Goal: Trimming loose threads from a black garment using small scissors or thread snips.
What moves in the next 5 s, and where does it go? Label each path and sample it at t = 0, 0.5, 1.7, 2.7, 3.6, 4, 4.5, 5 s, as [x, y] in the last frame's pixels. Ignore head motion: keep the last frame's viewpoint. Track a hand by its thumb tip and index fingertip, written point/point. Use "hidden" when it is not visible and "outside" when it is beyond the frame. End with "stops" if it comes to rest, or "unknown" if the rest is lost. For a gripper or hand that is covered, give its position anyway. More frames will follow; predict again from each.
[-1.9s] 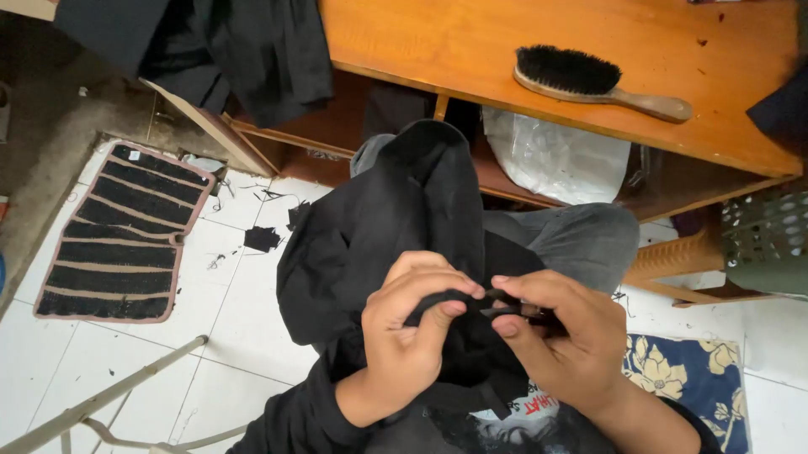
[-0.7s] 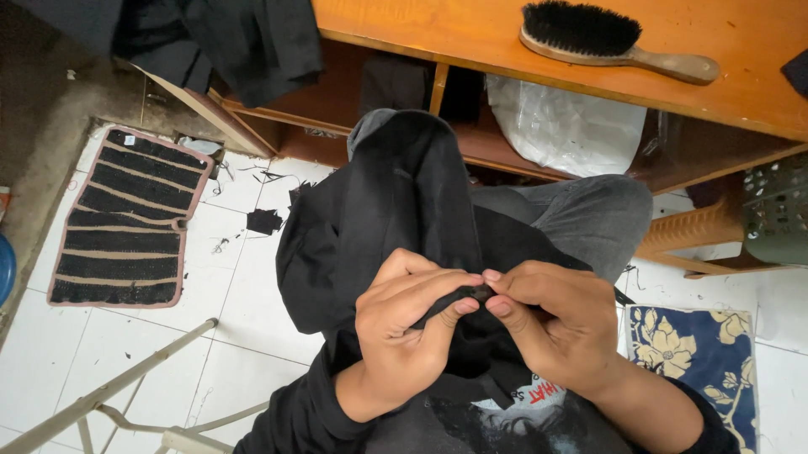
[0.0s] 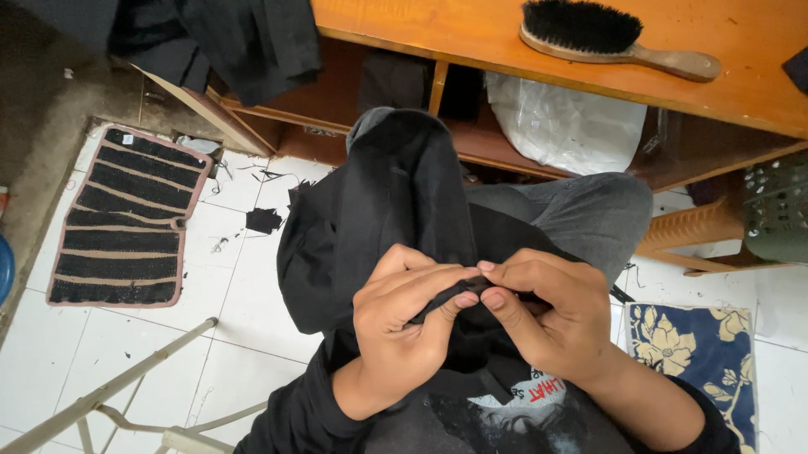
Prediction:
left hand: [473, 287]/[477, 274] [475, 282]/[476, 272] [451, 275]/[463, 261] [466, 274]/[472, 265] [466, 270]/[474, 266] [465, 270]/[471, 265] [460, 268]/[471, 268] [456, 267]/[470, 268]
right hand: [486, 294]/[485, 281] [490, 285]/[488, 282] [482, 282]/[487, 276] [483, 280]/[479, 271] [481, 276]/[482, 278] stops

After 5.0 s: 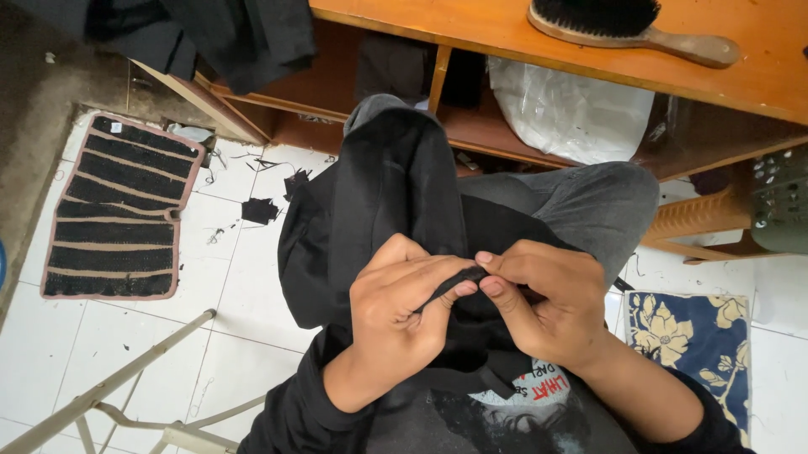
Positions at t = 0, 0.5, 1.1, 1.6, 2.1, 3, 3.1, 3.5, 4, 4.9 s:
small black thread snips: [486, 274] [486, 273] [487, 271] [487, 270] [486, 268] [503, 259] [508, 260] [622, 243] [524, 246] [480, 267]
left hand: [463, 272]/[478, 274] [466, 273]/[477, 274] [471, 273]/[473, 267] [473, 272]/[473, 269] [469, 271]/[475, 266] [466, 276]/[463, 256] [468, 278]/[463, 255] [465, 277]/[464, 263] [461, 266]/[472, 261] [473, 271]/[474, 254]
right hand: [485, 279]/[484, 282] [485, 282]/[481, 272] [485, 277]/[483, 274] [485, 276]/[486, 277] [482, 274]/[484, 276] [458, 265]/[452, 247] [460, 257]/[457, 255] [566, 239]/[565, 245] [529, 252]/[499, 243] [501, 267]/[488, 265]

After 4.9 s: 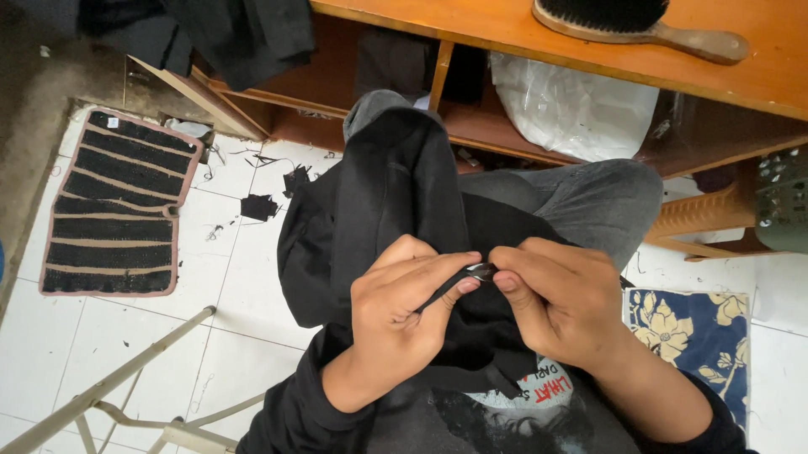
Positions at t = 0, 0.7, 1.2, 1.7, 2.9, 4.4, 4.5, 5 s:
right hand: [506, 270]/[492, 268] [500, 271]/[486, 270] [502, 269]/[487, 269] [505, 268]/[489, 275] [497, 269]/[483, 273] [496, 269]/[490, 250] [496, 269]/[491, 250] [503, 267]/[493, 257]

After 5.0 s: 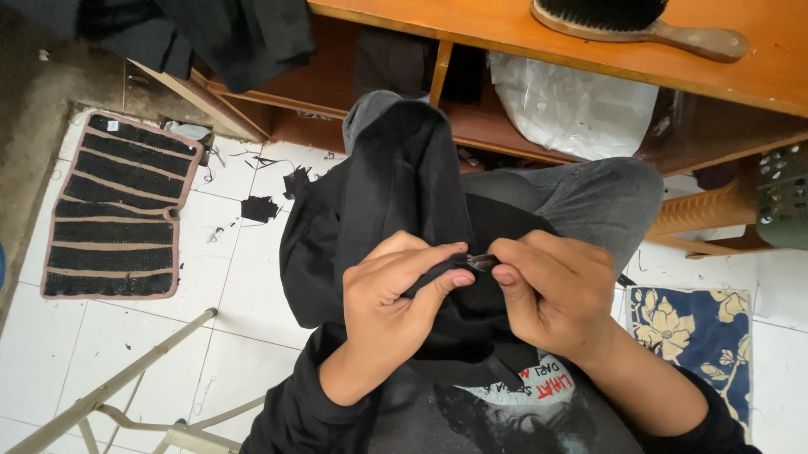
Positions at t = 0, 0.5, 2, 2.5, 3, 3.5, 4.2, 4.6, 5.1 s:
black garment: [410, 222] [415, 221] [432, 216] [426, 213] [419, 219] [411, 227] stops
small black thread snips: [484, 262] [531, 250] [509, 250] [500, 272] [474, 301] [475, 264] [481, 258] stops
left hand: [469, 268]/[467, 255] [469, 267]/[470, 250] [445, 257]/[429, 241] [430, 261]/[427, 251] [397, 242]/[400, 274] [369, 247]/[391, 259] [422, 270]/[392, 234] [406, 259]/[397, 237] [411, 263]/[389, 253]
right hand: [505, 267]/[494, 257] [554, 253]/[511, 246] [462, 250]/[468, 243] [449, 271]/[455, 276] [428, 277]/[434, 270] [441, 252]/[433, 243] [444, 245]/[436, 239] [451, 240]/[446, 230] [442, 249]/[445, 253]

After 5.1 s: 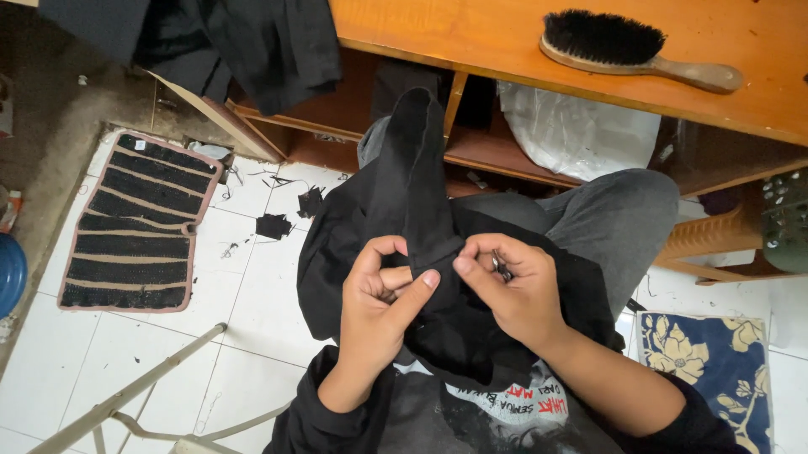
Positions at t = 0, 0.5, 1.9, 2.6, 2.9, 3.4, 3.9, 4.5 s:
small black thread snips: [500, 266] [505, 256] [479, 300] [516, 260] [524, 248] [510, 265] [521, 282] [491, 287]
left hand: [431, 272]/[411, 262] [420, 272]/[400, 251] [433, 278]/[423, 251] [447, 285]/[460, 287] [470, 295]/[462, 289] [445, 277]/[472, 279] [458, 279]/[465, 284] [451, 289]/[445, 289]
right hand: [459, 260]/[463, 264] [472, 243]/[464, 249] [440, 299]/[458, 282] [468, 277]/[467, 259] [476, 270]/[480, 259] [470, 282]/[464, 285] [549, 274]/[480, 271] [511, 290]/[487, 306]

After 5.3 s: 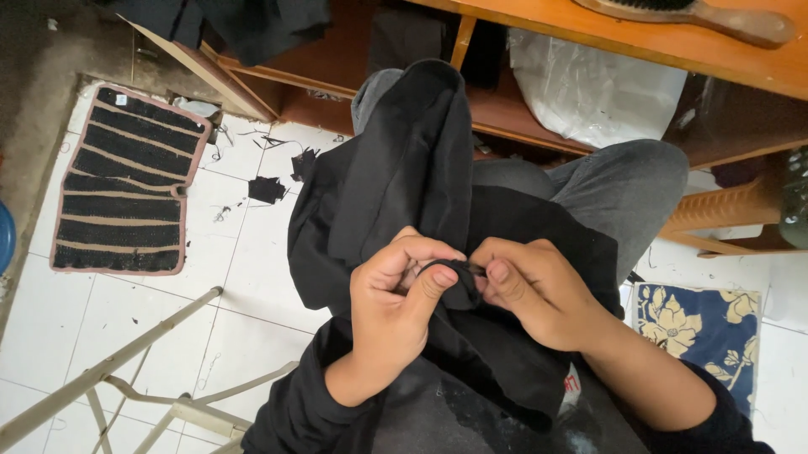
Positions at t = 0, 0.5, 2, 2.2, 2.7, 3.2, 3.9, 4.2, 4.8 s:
right hand: [494, 267]/[478, 292] [493, 263]/[494, 304] [504, 249]/[492, 297] [502, 252]/[493, 300] [500, 249]/[492, 300] [498, 252]/[491, 301] [497, 254]/[492, 299] [496, 252]/[487, 296] [497, 250]/[494, 299]

